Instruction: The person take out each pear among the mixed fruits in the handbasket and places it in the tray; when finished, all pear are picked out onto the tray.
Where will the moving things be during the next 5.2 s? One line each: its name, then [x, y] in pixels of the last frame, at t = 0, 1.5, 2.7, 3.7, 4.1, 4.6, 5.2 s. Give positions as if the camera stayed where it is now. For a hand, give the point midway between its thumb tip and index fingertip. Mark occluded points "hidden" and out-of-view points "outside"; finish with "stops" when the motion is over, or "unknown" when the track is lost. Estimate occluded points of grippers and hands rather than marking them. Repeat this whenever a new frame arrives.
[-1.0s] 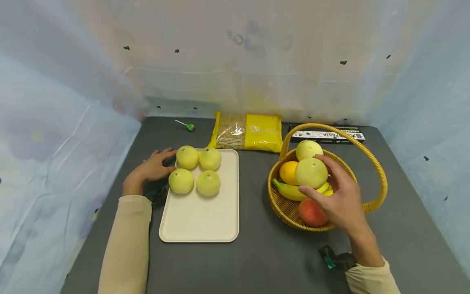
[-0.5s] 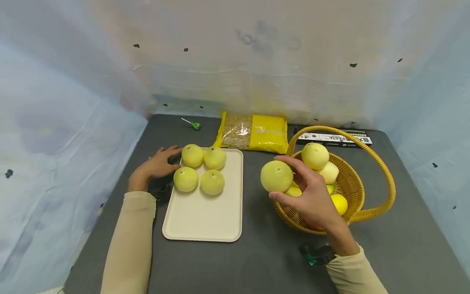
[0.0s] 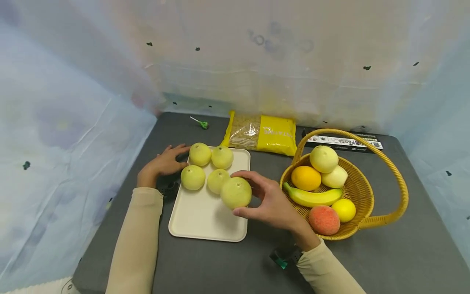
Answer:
yellow-green pear: [236, 193] [189, 205] [188, 201] stops
yellow-green pear: [324, 159] [324, 159] [324, 159] [324, 159] [323, 158] [324, 158] [314, 178]
right hand: [230, 194] [182, 205] [232, 193] [319, 152] [319, 154] [319, 154] [311, 177]

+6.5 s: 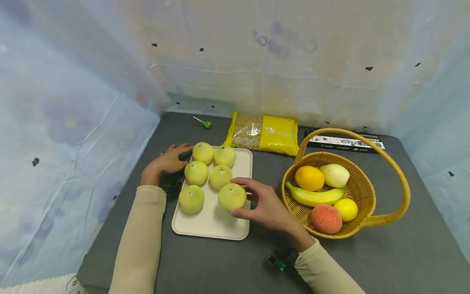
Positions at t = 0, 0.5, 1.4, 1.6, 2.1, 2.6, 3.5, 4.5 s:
yellow-green pear: [232, 198] [218, 202] [217, 197] stops
yellow-green pear: [335, 176] [335, 176] [335, 176] [335, 176] [335, 176] [332, 175] [331, 173] [309, 181]
right hand: [228, 198] [213, 203] [234, 188] [269, 169] [320, 163] [324, 170] [326, 170] [304, 179]

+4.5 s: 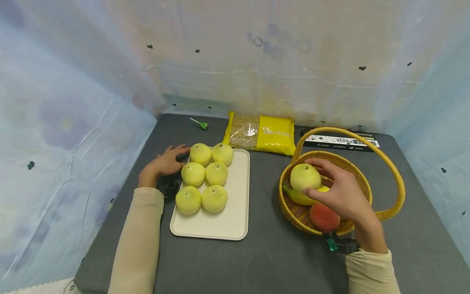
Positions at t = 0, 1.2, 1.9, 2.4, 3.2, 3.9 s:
yellow-green pear: [305, 179] [207, 226] [197, 226] [195, 223] [196, 220] [199, 215]
right hand: [301, 177] [201, 228] [189, 232] [187, 228] [189, 223] [198, 220]

